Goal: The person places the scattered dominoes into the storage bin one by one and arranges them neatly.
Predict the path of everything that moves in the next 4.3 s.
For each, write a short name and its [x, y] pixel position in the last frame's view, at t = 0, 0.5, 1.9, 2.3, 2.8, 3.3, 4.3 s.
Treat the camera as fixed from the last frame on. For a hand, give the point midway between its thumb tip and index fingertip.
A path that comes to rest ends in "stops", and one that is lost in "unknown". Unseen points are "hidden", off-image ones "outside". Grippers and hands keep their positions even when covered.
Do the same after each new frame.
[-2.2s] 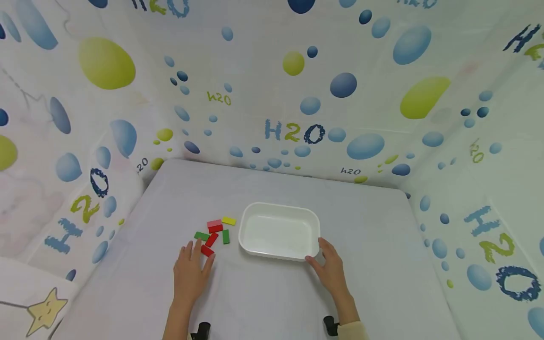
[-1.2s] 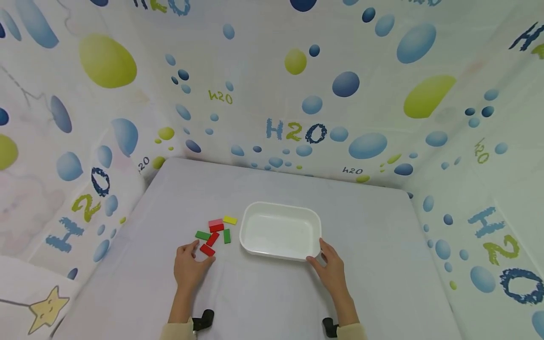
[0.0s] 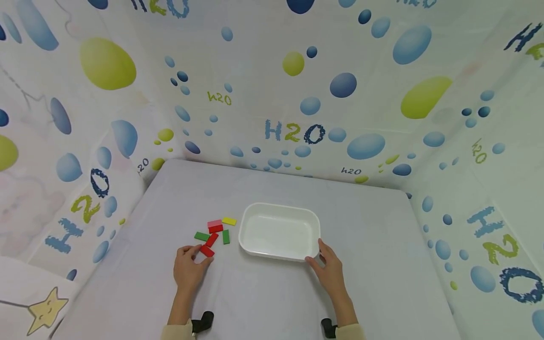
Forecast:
red domino: [207, 251] [205, 252] [237, 227] [258, 221] [281, 222] [297, 225] [306, 236]
left hand: [199, 252] [198, 251] [230, 226] [250, 220] [274, 222] [290, 224] [299, 234]

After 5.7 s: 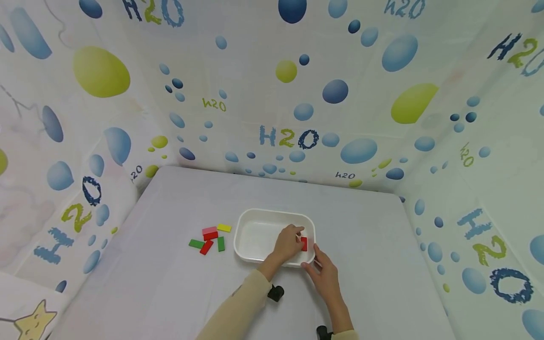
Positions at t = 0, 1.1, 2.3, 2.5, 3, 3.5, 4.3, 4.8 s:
left hand: [296, 235] [219, 239] [217, 242] [218, 243] stops

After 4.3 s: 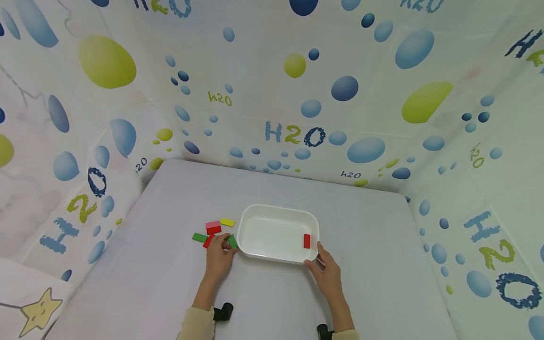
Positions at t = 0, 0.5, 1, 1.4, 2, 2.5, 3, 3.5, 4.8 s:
green domino: [233, 242] [231, 240] [229, 233] [235, 226] [257, 220] [281, 224] [289, 229] [298, 235] [301, 241]
left hand: [228, 241] [225, 239] [223, 233] [228, 227] [251, 220] [275, 223] [283, 228] [292, 235] [293, 240]

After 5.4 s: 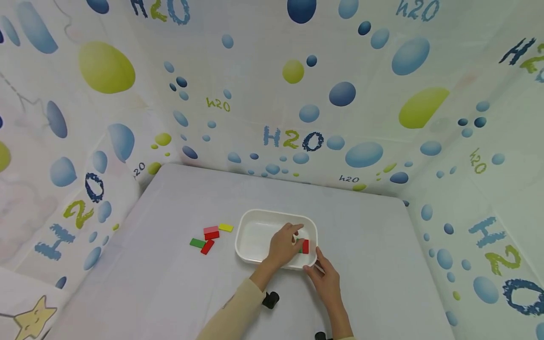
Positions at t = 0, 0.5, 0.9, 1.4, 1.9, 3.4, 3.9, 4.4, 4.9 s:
left hand: [297, 232] [262, 229] [197, 233] [185, 247] [187, 244] [190, 243] [186, 243] [181, 244] [180, 241]

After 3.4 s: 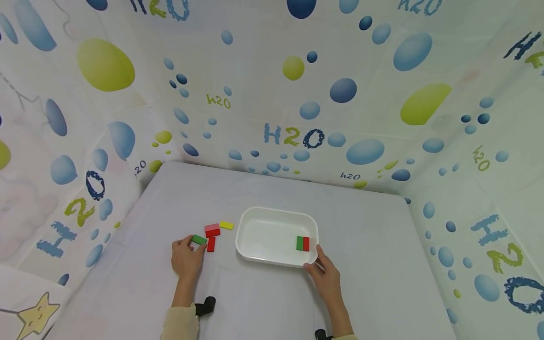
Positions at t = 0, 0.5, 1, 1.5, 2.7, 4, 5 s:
green domino: [199, 240] [195, 240] [191, 241] [190, 239] [245, 222] [289, 236] [293, 242]
left hand: [191, 241] [187, 240] [182, 241] [181, 239] [237, 222] [283, 234] [286, 240]

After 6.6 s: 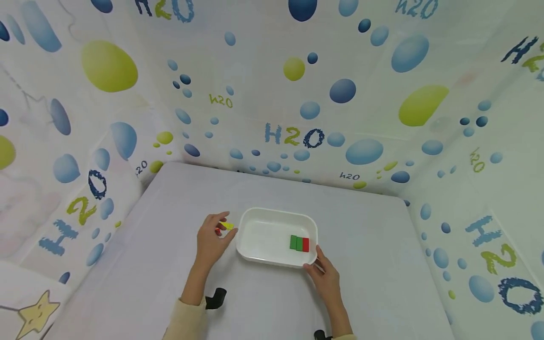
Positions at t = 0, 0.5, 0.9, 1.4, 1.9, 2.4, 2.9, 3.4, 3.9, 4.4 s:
red domino: [211, 244] [211, 244] [211, 244] [211, 244] [211, 244] [211, 244] [207, 244] [208, 245] [207, 242] [214, 229]
left hand: [227, 222] [195, 238] [200, 247] [203, 247] [202, 245] [203, 245] [201, 245] [201, 246] [200, 243] [207, 229]

